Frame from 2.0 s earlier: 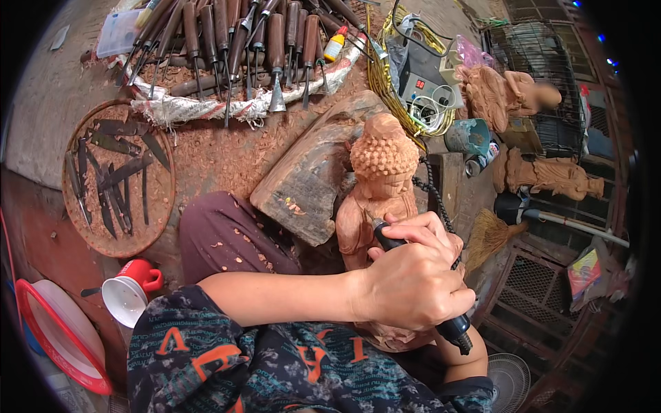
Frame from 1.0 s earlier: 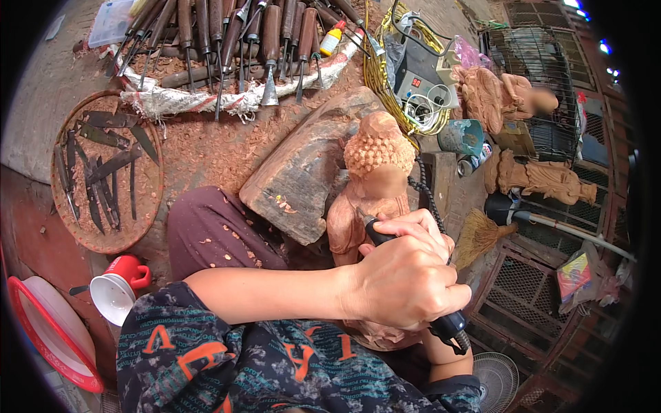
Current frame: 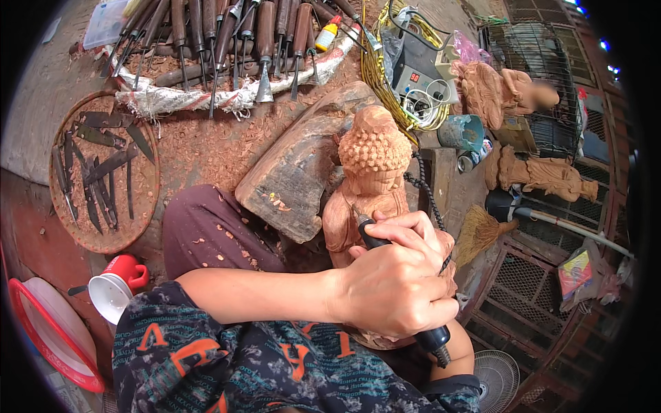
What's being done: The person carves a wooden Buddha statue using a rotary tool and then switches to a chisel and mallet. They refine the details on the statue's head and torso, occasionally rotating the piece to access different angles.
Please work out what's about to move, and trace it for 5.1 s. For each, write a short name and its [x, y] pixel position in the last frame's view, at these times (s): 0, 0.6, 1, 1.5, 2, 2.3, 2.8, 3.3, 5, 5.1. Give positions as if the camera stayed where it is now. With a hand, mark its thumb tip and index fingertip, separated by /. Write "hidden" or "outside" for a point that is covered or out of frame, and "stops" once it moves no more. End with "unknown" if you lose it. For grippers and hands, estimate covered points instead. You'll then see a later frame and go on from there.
black rotary carving tool: [403, 287] [404, 284] [398, 295] [395, 294] [395, 293] [393, 293] [387, 293] [385, 294] [382, 298] [383, 302]
left hand: [424, 310]/[422, 303] [420, 316]/[422, 301] [420, 320]/[414, 317] [419, 314]/[415, 311] [415, 315]/[414, 311] [413, 317]/[413, 313] [404, 319]/[404, 314] [398, 320]/[400, 315] [406, 324]/[407, 320] [406, 326]/[407, 322]
right hand: [355, 258]/[370, 226] [359, 261]/[369, 224] [352, 273]/[368, 242] [356, 270]/[366, 240] [359, 267]/[368, 237] [359, 268]/[368, 237] [355, 270]/[365, 237] [355, 273]/[361, 239] [354, 273]/[359, 245] [352, 274]/[359, 247]

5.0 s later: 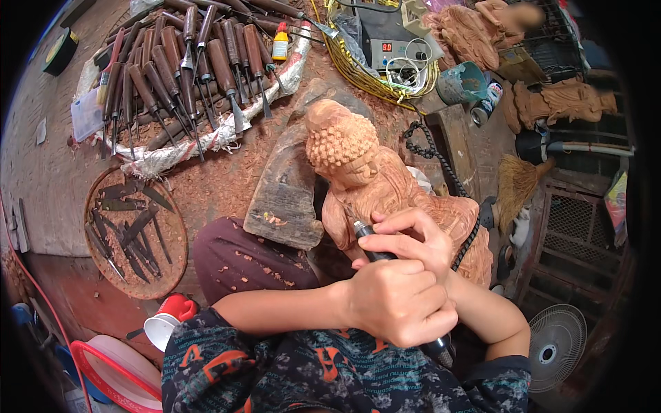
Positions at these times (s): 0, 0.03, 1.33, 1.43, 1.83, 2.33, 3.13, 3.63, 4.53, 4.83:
black rotary carving tool: [401, 287] [403, 290] [399, 292] [400, 292] [401, 292] [403, 292] [401, 292] [404, 291] [406, 292] [407, 299]
left hand: [435, 308]/[431, 305] [435, 311]/[431, 308] [422, 310]/[428, 305] [422, 309]/[428, 304] [423, 308]/[429, 303] [425, 310]/[425, 306] [431, 311]/[417, 310] [436, 309]/[415, 310] [438, 311]/[417, 312] [438, 318]/[422, 319]
right hand: [369, 266]/[364, 239] [367, 268]/[364, 241] [380, 267]/[366, 239] [379, 267]/[365, 238] [379, 266]/[366, 237] [368, 268]/[368, 240] [366, 270]/[366, 242] [367, 268]/[368, 239] [368, 271]/[369, 242] [377, 281]/[372, 257]

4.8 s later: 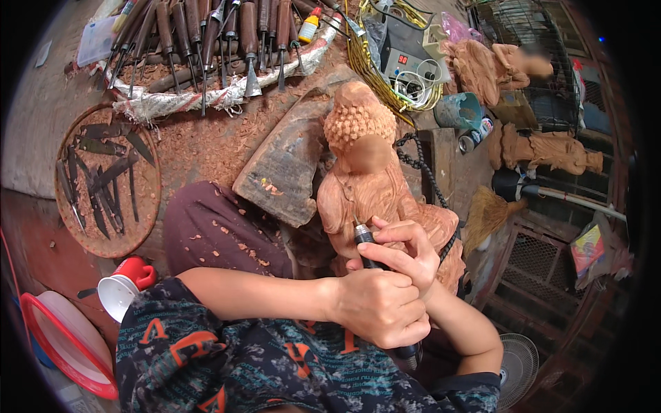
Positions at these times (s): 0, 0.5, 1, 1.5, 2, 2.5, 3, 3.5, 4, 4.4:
black rotary carving tool: [386, 293] [384, 284] [383, 283] [385, 282] [385, 282] [381, 282] [373, 283] [374, 289] [369, 310] [377, 315]
left hand: [413, 317]/[399, 315] [416, 301]/[402, 300] [415, 300]/[404, 298] [415, 296]/[404, 295] [415, 296]/[407, 296] [412, 298]/[402, 296] [397, 299]/[388, 298] [393, 314]/[386, 312] [404, 331]/[391, 330] [417, 327]/[404, 333]
right hand: [357, 273]/[359, 246] [368, 259]/[357, 240] [368, 256]/[356, 235] [370, 253]/[360, 233] [373, 255]/[361, 235] [369, 254]/[358, 235] [366, 257]/[356, 241] [368, 270]/[359, 258] [390, 303]/[383, 287] [437, 283]/[447, 266]

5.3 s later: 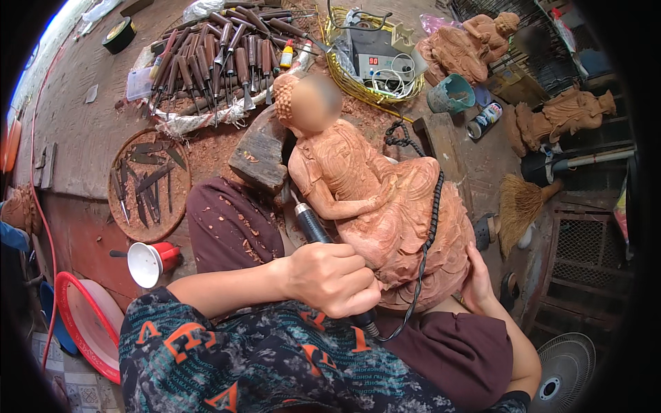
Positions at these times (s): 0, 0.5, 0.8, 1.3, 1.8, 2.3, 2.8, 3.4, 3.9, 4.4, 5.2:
black rotary carving tool: [334, 266] [371, 270] [358, 265] [318, 259] [331, 277] [346, 276] [361, 262] [366, 256] stops
left hand: [378, 282]/[359, 285] [407, 289]/[389, 291] [387, 293]/[375, 289] [388, 288]/[363, 288] [388, 295]/[372, 298] [376, 309]/[363, 303] [394, 293]/[378, 289] [390, 287]/[383, 279] [387, 286]/[379, 280] [382, 286]/[375, 277] [386, 288]/[374, 280]
right hand: [470, 242]/[453, 235] [468, 224]/[446, 222] [469, 204]/[470, 191] [425, 237]/[426, 226] [481, 259]/[475, 247] [387, 263]/[364, 250] [357, 239]/[355, 230] [359, 236]/[343, 223] stops

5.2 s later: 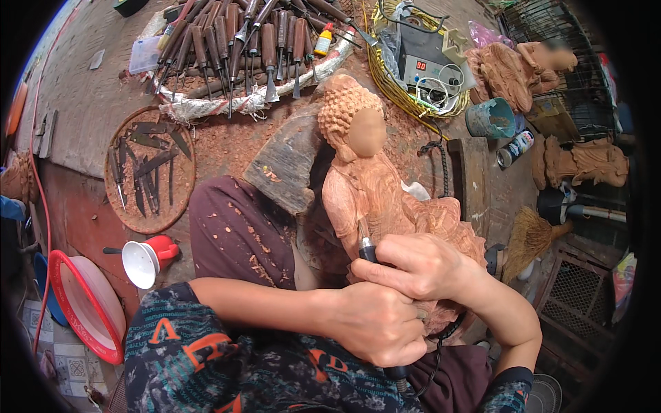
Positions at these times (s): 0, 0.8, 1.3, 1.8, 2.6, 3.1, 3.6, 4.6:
black rotary carving tool: [383, 308] [350, 317] [328, 311] stops
left hand: [397, 337]/[388, 332] [349, 368]/[354, 358] [349, 358]/[342, 349] [354, 355]/[345, 347] [347, 347]/[341, 344] stops
right hand: [381, 280]/[365, 263] [350, 310]/[335, 285] [333, 289]/[326, 263] stops

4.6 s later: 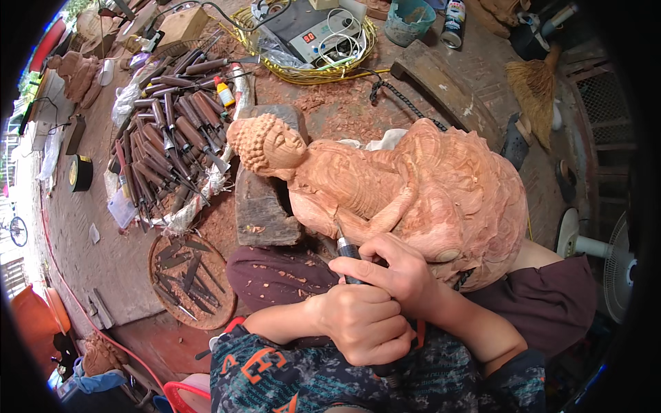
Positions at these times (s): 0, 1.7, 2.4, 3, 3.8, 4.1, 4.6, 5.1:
black rotary carving tool: [365, 304] outside outside [333, 4] [322, 14] [314, 8] [322, 7] [315, 11]
black power cord: [240, 26] [240, 26] [240, 26] [215, 21] [223, 28] [215, 33] [235, 5] [222, 35]
left hand: [407, 325]/[395, 328] [316, 131]/[318, 101] [313, 69]/[320, 56] [216, 22]/[217, 20] [228, 28]/[226, 24] [220, 35]/[217, 35] outside [273, 19]/[268, 23]
right hand: [360, 281]/[336, 264] outside outside outside/[338, 7] [312, 9]/[330, 23] [303, 3]/[318, 15] [310, 10]/[326, 17] [309, 17]/[321, 28]

